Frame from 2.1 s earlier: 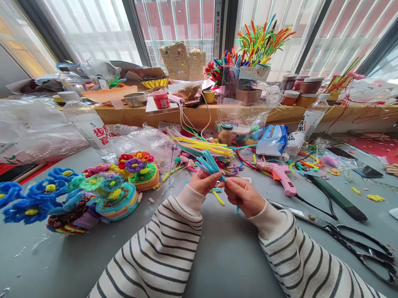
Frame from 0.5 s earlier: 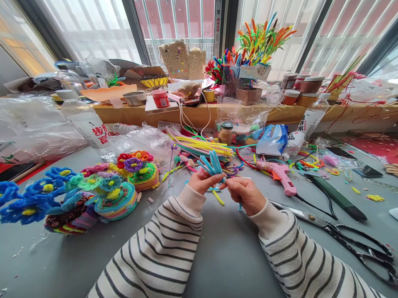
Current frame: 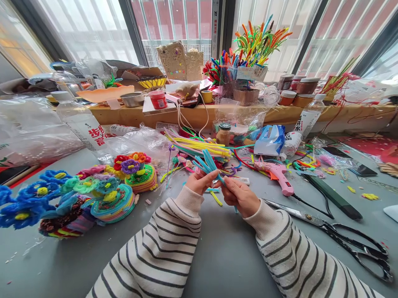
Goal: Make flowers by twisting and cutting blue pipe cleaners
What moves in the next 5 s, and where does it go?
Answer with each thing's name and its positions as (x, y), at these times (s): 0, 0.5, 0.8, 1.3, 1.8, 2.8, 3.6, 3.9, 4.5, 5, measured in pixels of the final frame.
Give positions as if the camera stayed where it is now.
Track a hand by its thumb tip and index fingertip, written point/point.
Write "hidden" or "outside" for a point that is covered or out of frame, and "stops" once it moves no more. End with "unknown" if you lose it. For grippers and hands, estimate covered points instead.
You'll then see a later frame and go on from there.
light blue pipe cleaner bundle: (213, 170) (214, 170) (222, 176) (226, 183) (226, 181) (226, 185) (228, 188) (227, 188) (225, 183) (225, 181)
left hand: (218, 173)/(217, 176) (222, 175)/(215, 175) (227, 184)/(221, 175) (233, 195)/(225, 180) (230, 193)/(220, 179) (229, 196)/(223, 185) (229, 199)/(222, 185) (229, 197)/(222, 184) (231, 193)/(218, 182) (230, 192)/(218, 182)
right hand: (225, 179)/(218, 188) (224, 179)/(216, 187) (232, 175)/(225, 184) (226, 179)/(225, 182) (224, 180)/(226, 187) (225, 181)/(220, 185) (228, 179)/(233, 182) (228, 178)/(234, 182) (224, 183)/(225, 183) (225, 184)/(225, 178)

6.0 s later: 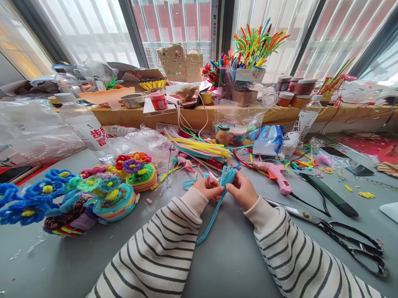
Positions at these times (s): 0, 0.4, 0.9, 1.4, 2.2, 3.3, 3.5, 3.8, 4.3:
light blue pipe cleaner bundle: (225, 181) (222, 179) (224, 183) (224, 177) (216, 180) stops
left hand: (230, 190)/(220, 189) (229, 185)/(222, 190) (231, 194)/(222, 199) (225, 182)/(224, 184) (214, 170)/(212, 169) (220, 173)/(227, 176) (220, 177)/(227, 178) (217, 174)/(223, 177) (221, 175)/(226, 180)
right hand: (225, 185)/(225, 178) (226, 178)/(225, 180) (225, 180)/(223, 184) (233, 172)/(233, 172) (224, 181)/(220, 185) (221, 183)/(216, 194) (220, 185)/(215, 196) (219, 186)/(214, 198) (220, 185)/(222, 200)

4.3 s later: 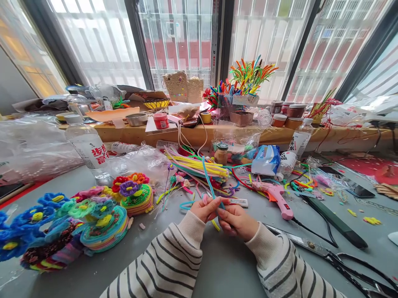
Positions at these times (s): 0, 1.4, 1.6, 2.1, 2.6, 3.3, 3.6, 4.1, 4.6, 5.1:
light blue pipe cleaner bundle: (218, 202) (228, 197) (228, 196) (212, 182) (213, 180) (210, 179) (208, 177) (199, 170) (209, 175) (214, 179)
large black-handled scissors: (333, 257) (333, 257) (333, 257) (333, 257) (337, 262) (316, 264) (310, 252) (252, 226) (242, 229) (240, 235)
left hand: (220, 198)/(226, 203) (226, 201)/(222, 213) (224, 200)/(221, 210) (207, 187)/(204, 190) (205, 186)/(203, 186) (204, 185)/(201, 185) (202, 184)/(199, 184) (193, 179)/(191, 181) (204, 183)/(197, 186) (208, 187)/(202, 189)
right hand: (219, 210)/(221, 226) (242, 187)/(239, 190) (243, 186)/(240, 189) (319, 246)/(313, 237) outside/(346, 271) (323, 281)/(334, 280) (310, 259)/(314, 267) (274, 255)/(248, 230) (259, 266)/(240, 235) (250, 264)/(239, 250)

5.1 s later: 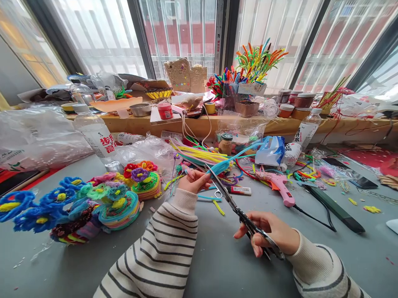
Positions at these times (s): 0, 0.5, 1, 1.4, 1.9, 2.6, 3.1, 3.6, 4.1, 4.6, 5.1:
light blue pipe cleaner bundle: (220, 167) (226, 173) (229, 177) (227, 173) (227, 179) (227, 175) (230, 177) (230, 181) (230, 180) (231, 181) (230, 184)
left hand: (213, 175)/(207, 177) (218, 180)/(210, 183) (219, 183)/(211, 186) (218, 180)/(211, 182) (218, 182)/(211, 184) (217, 181)/(210, 183) (220, 183)/(213, 186) (220, 185)/(212, 188) (219, 184)/(212, 186) (221, 186)/(213, 189) (222, 188)/(212, 191)
right hand: (253, 242)/(242, 231) (267, 244)/(244, 233) (253, 240)/(249, 241) (255, 236)/(241, 236) (248, 249)/(246, 241) (248, 243)/(244, 241) (249, 243)/(247, 238) (254, 256)/(253, 241) (249, 242)/(248, 240) (256, 252)/(253, 238) (253, 249)/(250, 241)

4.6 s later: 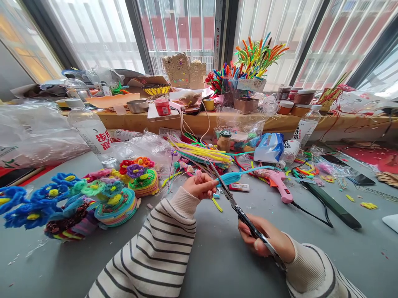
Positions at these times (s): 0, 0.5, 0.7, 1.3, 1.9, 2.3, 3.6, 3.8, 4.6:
light blue pipe cleaner bundle: (228, 178) (228, 181) (226, 179) (227, 178) (218, 186) (218, 185) (217, 184) (218, 183) (210, 173)
left hand: (218, 183)/(210, 186) (219, 185)/(209, 187) (218, 183)/(210, 186) (218, 183)/(213, 185) (219, 184)/(213, 186) (218, 184)/(214, 187) (217, 182)/(213, 185) (218, 183)/(213, 185) (210, 172)/(207, 175)
right hand: (252, 248)/(249, 234) (249, 245)/(246, 237) (248, 246)/(246, 237) (254, 248)/(250, 234) (256, 250)/(251, 234) (254, 234)/(248, 232) (253, 238)/(248, 233) (267, 244)/(244, 233) (288, 254)/(248, 240)

